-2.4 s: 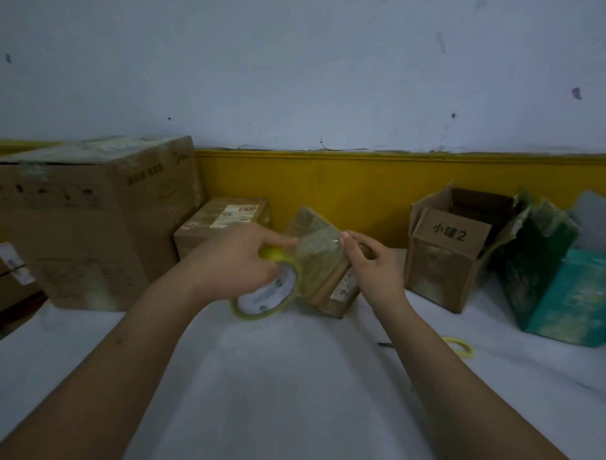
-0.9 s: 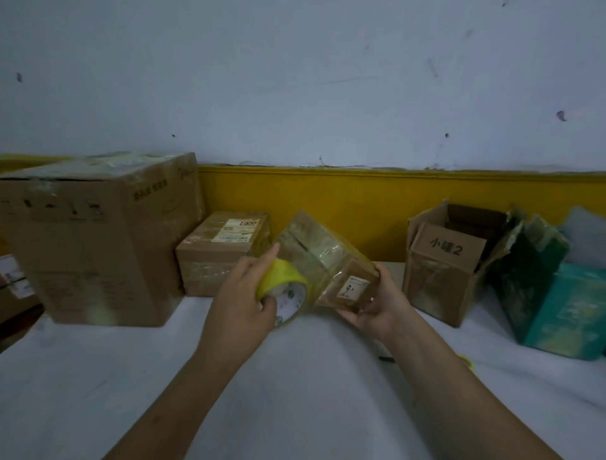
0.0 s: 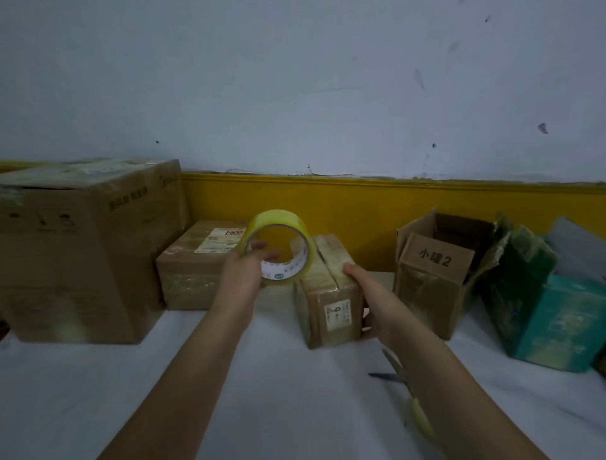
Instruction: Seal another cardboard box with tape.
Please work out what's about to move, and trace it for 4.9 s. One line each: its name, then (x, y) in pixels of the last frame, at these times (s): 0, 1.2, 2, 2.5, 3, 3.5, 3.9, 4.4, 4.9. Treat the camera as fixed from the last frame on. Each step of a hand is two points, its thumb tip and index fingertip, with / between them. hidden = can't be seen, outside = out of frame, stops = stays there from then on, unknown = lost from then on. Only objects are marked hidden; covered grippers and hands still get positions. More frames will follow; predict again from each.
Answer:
small taped cardboard box with white shipping label: (328, 291) (332, 297) (329, 296) (335, 294) (348, 304) (348, 304) (348, 304) (343, 296) (343, 293)
yellow roll of clear packing tape: (277, 247) (315, 352) (328, 362) (317, 371) (301, 368) (293, 370) (282, 348) (282, 350) (248, 322)
yellow-handled scissors: (410, 389) (414, 404) (311, 234) (319, 229) (370, 363) (356, 355) (383, 385) (370, 386) (370, 386)
left hand: (277, 255)/(275, 249) (327, 315)/(341, 331) (346, 323)/(365, 350) (341, 333)/(351, 348) (325, 333)/(338, 365) (313, 336)/(324, 360) (300, 315)/(312, 316) (301, 316)/(312, 321) (256, 293)/(274, 286)
right hand: (341, 264)/(334, 288) (421, 400)/(415, 375) (315, 230)/(331, 251) (317, 225)/(320, 237) (382, 356)/(393, 391) (365, 358)/(367, 374) (409, 400)/(417, 385) (339, 286)/(349, 269) (358, 314)/(359, 279)

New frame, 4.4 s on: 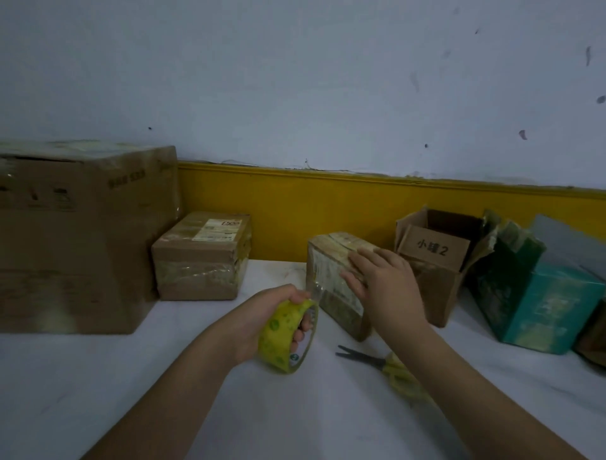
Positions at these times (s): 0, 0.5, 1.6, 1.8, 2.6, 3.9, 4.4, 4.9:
small taped cardboard box with white shipping label: (347, 283) (349, 278) (323, 328) (323, 328) (323, 328) (327, 286) (302, 230) (290, 261)
yellow roll of clear packing tape: (288, 335) (252, 308) (119, 437) outside outside hidden hidden hidden
left hand: (307, 301)/(317, 306) (262, 277)/(278, 272) (145, 376)/(186, 368) outside outside (324, 279)/(323, 251) (282, 237)/(283, 233) (291, 251)/(290, 227)
right hand: (342, 273)/(351, 258) (364, 298)/(363, 265) (111, 346)/(135, 336) outside outside (342, 277)/(342, 245) (314, 237)/(326, 230) (355, 219)/(359, 211)

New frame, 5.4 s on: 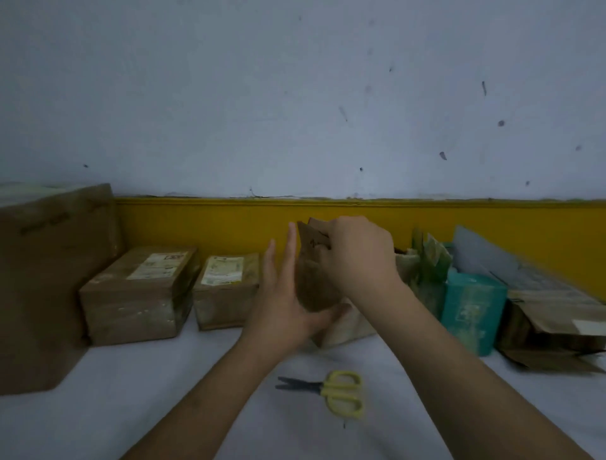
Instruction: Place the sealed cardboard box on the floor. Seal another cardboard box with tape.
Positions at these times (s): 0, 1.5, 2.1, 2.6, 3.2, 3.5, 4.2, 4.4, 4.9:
open brown cardboard box marked 小罐2: (346, 285) (12, 459) outside outside outside outside outside outside outside
left hand: (352, 303)/(289, 220) (57, 399)/(43, 419) outside/(60, 320) unknown
right hand: (323, 239)/(327, 244) (49, 427)/(63, 410) (60, 412)/(62, 341) outside outside outside outside outside (54, 420)/outside

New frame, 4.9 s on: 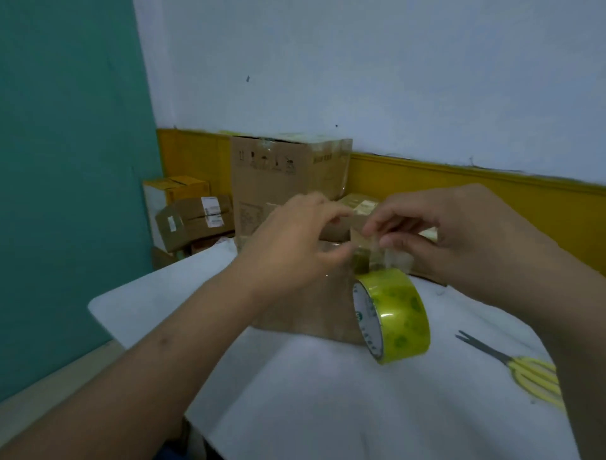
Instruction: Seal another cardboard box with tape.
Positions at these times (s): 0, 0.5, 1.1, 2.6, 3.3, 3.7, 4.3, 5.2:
yellow roll of clear packing tape: (391, 316) (372, 353) (364, 390) (349, 353) (349, 353) (349, 353) (352, 354) (339, 358)
open brown cardboard box marked 小罐2: (311, 280) (305, 267) (308, 266) (310, 265) (312, 265) stops
left hand: (358, 241)/(361, 217) (349, 291)/(359, 279) (348, 297)/(344, 288) (352, 296)/(322, 219) (360, 288)/(358, 289) (360, 283)/(357, 288) (364, 285)/(334, 290) (318, 296)/(345, 272)
right hand: (375, 241)/(363, 238) (364, 271)/(355, 261) (357, 306)/(357, 298) (338, 273)/(327, 235) (343, 248)/(351, 225) (357, 248)/(374, 240) (353, 320)/(341, 358) (340, 338)/(319, 376)

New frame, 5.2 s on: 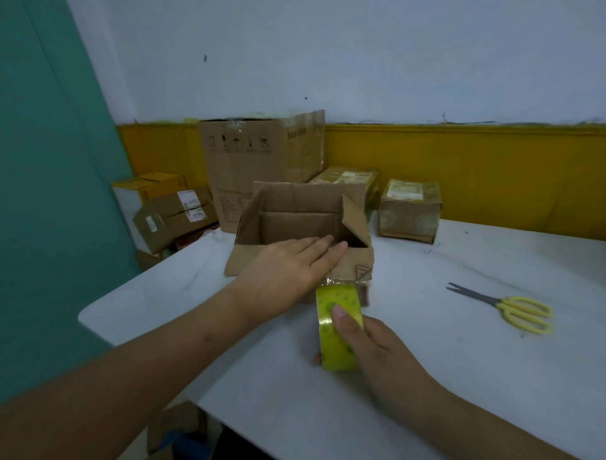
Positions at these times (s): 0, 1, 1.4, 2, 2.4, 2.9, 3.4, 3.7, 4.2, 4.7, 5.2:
yellow roll of clear packing tape: (340, 325) (351, 273) (353, 289) (357, 288) (377, 294) (377, 294) (347, 289) (346, 286) (341, 286) (342, 287) (344, 299)
yellow-handled scissors: (501, 304) (501, 304) (501, 304) (501, 304) (512, 307) (512, 304) (416, 266) (390, 250) (368, 244) (366, 241) (437, 317)
left hand: (310, 271)/(335, 243) (350, 212)/(321, 231) (353, 245)/(341, 242) (337, 238)/(329, 197) (419, 259)/(425, 251) (309, 259)/(317, 261) (349, 251)/(330, 249) (355, 256)/(345, 255) (355, 259)/(347, 256) (356, 255)/(348, 256) (353, 265)/(349, 263)
right hand: (338, 306)/(323, 347) (348, 262)/(327, 290) (340, 260)/(324, 299) (360, 263)/(361, 300) (511, 310)/(516, 311) (510, 309)/(532, 310) (417, 282)/(420, 290) (398, 255)/(399, 273) (371, 250)/(372, 258) (373, 251)/(370, 258) (445, 312)/(453, 318)

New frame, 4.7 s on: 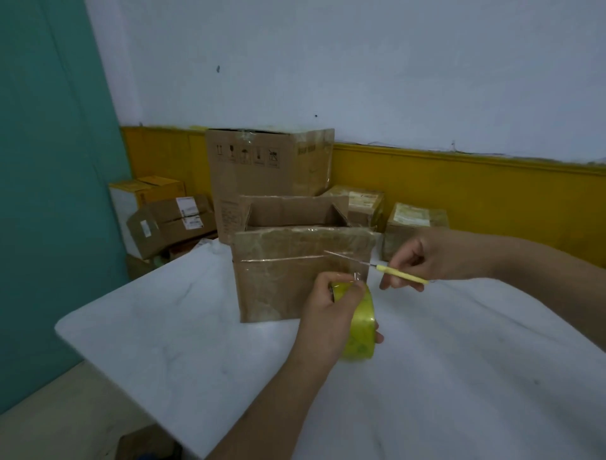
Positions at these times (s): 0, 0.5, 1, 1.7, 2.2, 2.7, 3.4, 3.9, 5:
yellow roll of clear packing tape: (355, 320) (357, 335) (274, 405) outside outside outside hidden hidden hidden
yellow-handled scissors: (379, 268) (450, 357) stops
left hand: (365, 282)/(356, 282) (362, 293)/(357, 290) (305, 320)/(300, 316) (206, 435)/(181, 392) (221, 413)/(180, 351) (256, 324)/(257, 311) (355, 245)/(331, 230) (361, 245)/(346, 230) (349, 232)/(341, 235)
right hand: (384, 279)/(381, 286) (458, 351)/(467, 359) (287, 299)/(304, 311) (201, 398)/(223, 414) (222, 397)/(280, 362) (325, 281)/(331, 281) (357, 220)/(340, 218) (363, 230)/(358, 229) (360, 234)/(356, 223)

